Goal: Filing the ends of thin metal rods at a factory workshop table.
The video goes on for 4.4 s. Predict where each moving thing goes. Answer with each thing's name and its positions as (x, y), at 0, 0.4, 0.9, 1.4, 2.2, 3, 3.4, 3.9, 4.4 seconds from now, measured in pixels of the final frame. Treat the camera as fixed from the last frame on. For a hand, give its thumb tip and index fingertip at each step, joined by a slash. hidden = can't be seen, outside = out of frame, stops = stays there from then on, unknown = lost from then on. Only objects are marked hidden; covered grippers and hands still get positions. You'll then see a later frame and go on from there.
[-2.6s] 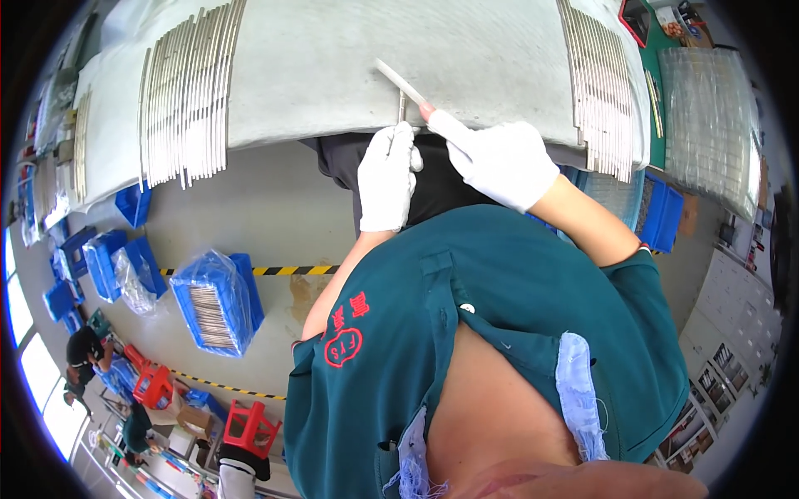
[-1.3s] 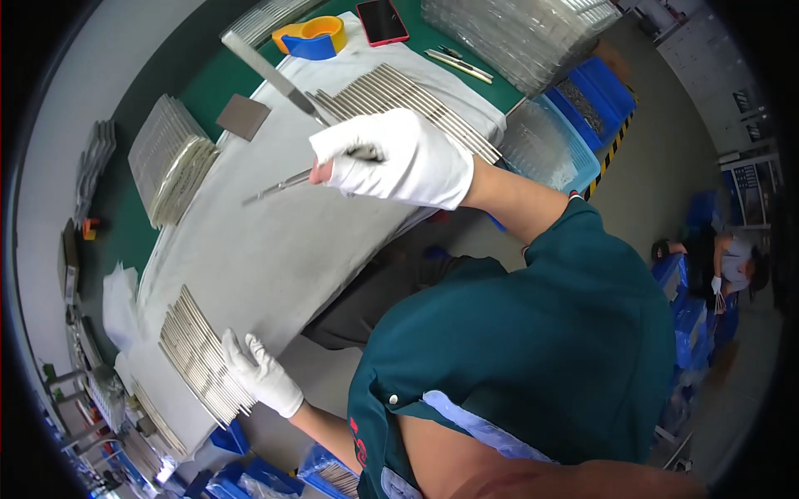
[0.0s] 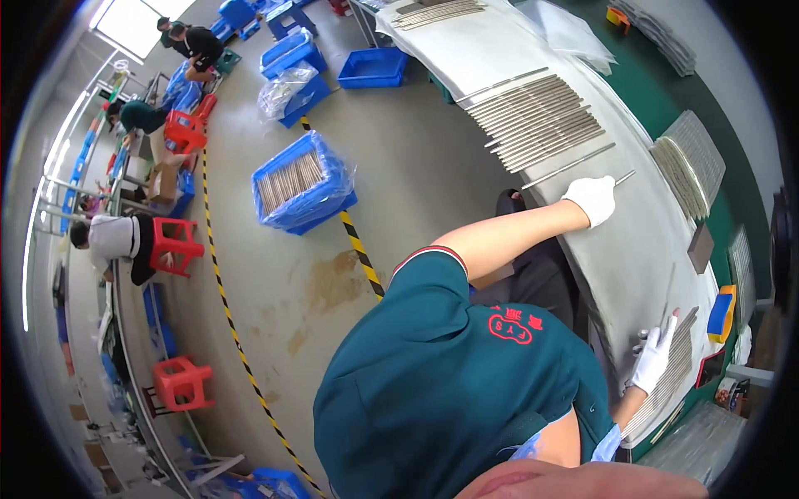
flat metal file with red handle: (667, 306) (661, 277) (671, 261) (666, 264) (652, 284) (598, 303) (584, 305) (595, 284) (599, 307)
thin metal rod: (589, 196) (578, 191) (505, 292) (471, 305) (475, 293) (539, 268) (537, 260) stops
left hand: (604, 188)/(598, 189) (608, 190)/(600, 199) (532, 291)/(528, 301) (486, 295)/(494, 301) (499, 294)/(494, 301) (566, 280)/(563, 275) (561, 271)/(559, 274) stops
right hand: (657, 323)/(676, 305) (650, 294)/(660, 276) (658, 278)/(668, 259) (654, 283)/(664, 262) (640, 299)/(649, 282) (581, 341)/(596, 317) (577, 343)/(586, 314) (581, 332)/(590, 301) (579, 344)/(596, 316)

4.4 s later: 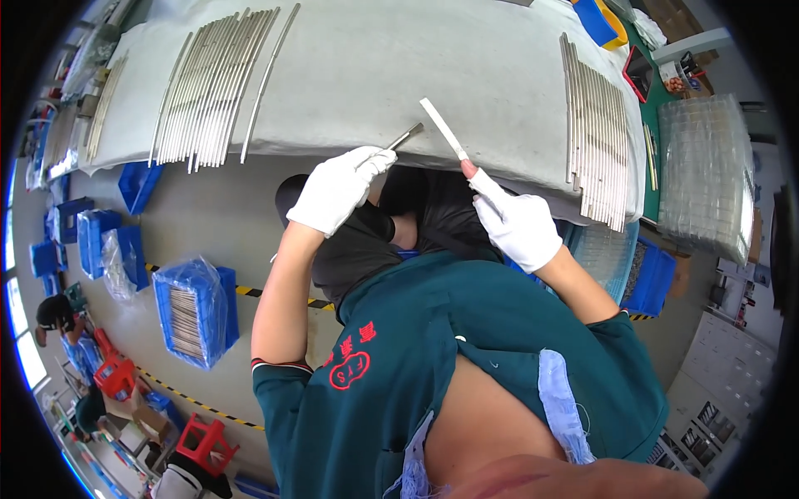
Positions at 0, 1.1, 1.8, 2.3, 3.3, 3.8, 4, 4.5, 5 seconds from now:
flat metal file with red handle: (457, 148) (425, 149) (432, 139) (433, 152) (423, 119) (434, 105) (464, 125) (632, 132) (571, 90)
thin metal rod: (347, 186) (355, 186) (355, 186) (406, 207) (413, 203) (412, 199) (424, 198) (564, 109) (582, 109)
thin metal rod: (265, 81) (265, 81) (265, 81) (265, 81) (265, 81) (265, 81) (265, 81) (267, 68) (304, 66)
left hand: (383, 161)/(385, 161) (392, 160)/(399, 165) (389, 162)/(400, 163) (412, 160)/(426, 162) (417, 160)/(430, 164) (413, 157)/(424, 155) (442, 196)/(453, 188) (315, 80)/(302, 67) (309, 52)/(309, 58)
right hand: (478, 200)/(460, 163) (467, 197)/(439, 164) (466, 188)/(445, 152) (465, 198)/(443, 160) (450, 177)/(434, 133) (450, 171)/(434, 127) (470, 180)/(452, 148) (628, 146)/(613, 135) (575, 141)/(579, 119)

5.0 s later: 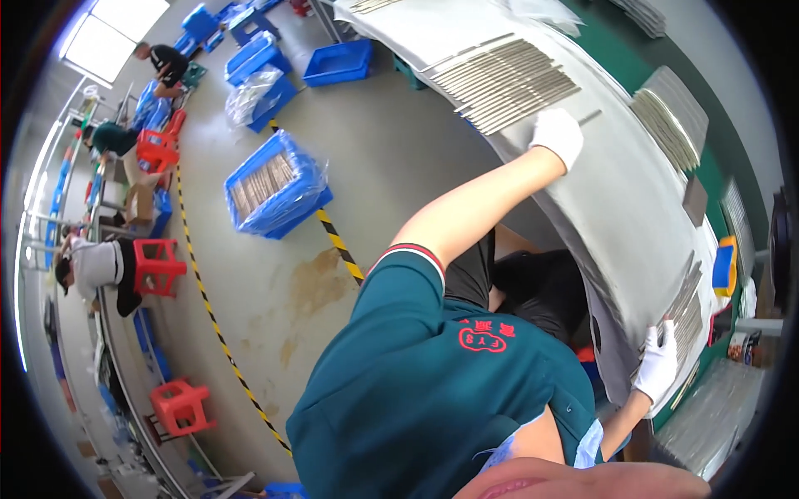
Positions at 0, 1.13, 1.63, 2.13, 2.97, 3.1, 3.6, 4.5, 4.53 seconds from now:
flat metal file with red handle: (678, 297) (665, 261) (652, 255) (658, 257) (655, 254) (660, 257) (650, 257) (661, 254) (661, 255)
thin metal rod: (558, 135) (572, 143) (575, 144) (574, 141) (573, 143) (580, 146) stops
left hand: (570, 131)/(564, 134) (591, 137)/(593, 147) (588, 143)/(594, 154) (588, 140)/(594, 150) (593, 138)/(593, 154) (598, 140)/(600, 154) (591, 145)/(587, 161) (600, 144)/(594, 164) (601, 145)/(595, 164)
right hand: (655, 331)/(667, 320) (647, 300)/(667, 270) (638, 282)/(650, 259) (641, 284)/(657, 263) (640, 283)/(654, 264) (641, 288)/(653, 270) (632, 284)/(646, 262) (644, 279)/(656, 265) (645, 280)/(656, 265)

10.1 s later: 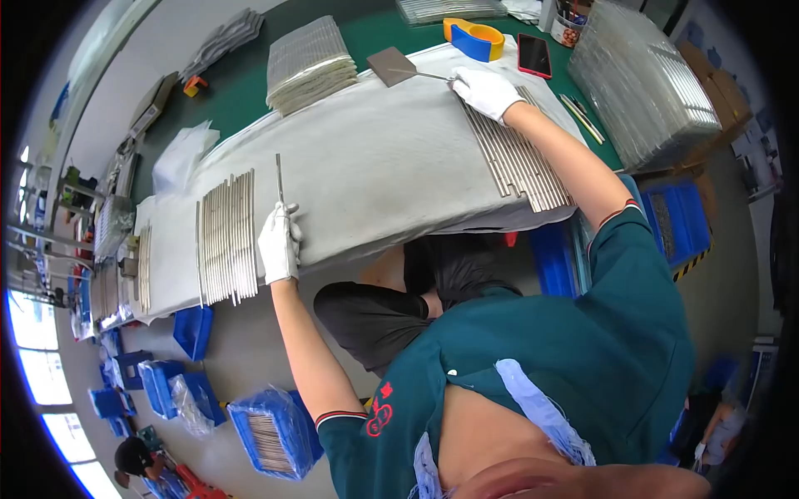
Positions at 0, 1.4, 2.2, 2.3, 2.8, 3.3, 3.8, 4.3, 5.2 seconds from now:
flat metal file with red handle: (443, 79) (459, 70) (482, 65) (469, 97) (378, 240) (377, 255) (402, 242) (398, 231) (384, 136)
thin metal rod: (282, 220) (300, 206) (306, 194) (295, 215) (285, 273) (357, 326) (331, 291) (331, 285) (261, 341)
left hand: (281, 205)/(298, 206) (292, 186)/(311, 188) (298, 185)/(314, 185) (294, 204)/(302, 193) (270, 250)/(287, 248) (346, 309)/(367, 317) (323, 275)/(348, 282) (330, 274)/(344, 274) (229, 332)/(257, 340)
right hand: (455, 86)/(456, 85) (471, 68)/(468, 62) (484, 76)/(479, 70) (472, 107)/(463, 103) (401, 262)/(391, 269) (390, 272)/(381, 281) (411, 257)/(405, 263) (427, 253)/(410, 232) (402, 169)/(392, 143)

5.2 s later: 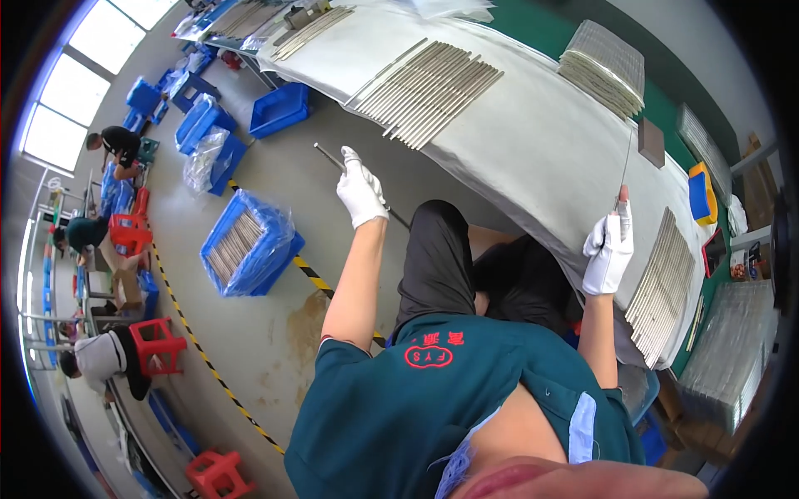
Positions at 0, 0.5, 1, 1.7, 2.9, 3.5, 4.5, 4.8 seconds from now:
flat metal file with red handle: (624, 181) (601, 170) stops
thin metal rod: (362, 183) (395, 153) (406, 161) (375, 158) (354, 121) (357, 118) (357, 138) (357, 137)
left hand: (344, 147)/(360, 179) (367, 121)/(389, 144) (380, 127)/(404, 153) (348, 121)/(372, 143) (331, 100)/(351, 117) (361, 92)/(367, 99) (358, 98)/(368, 122) (360, 97)/(365, 119)
right hand: (612, 213)/(619, 189) (595, 204)/(602, 181) (594, 205)/(601, 183) (593, 207)/(600, 186) (597, 206)/(604, 184) stops

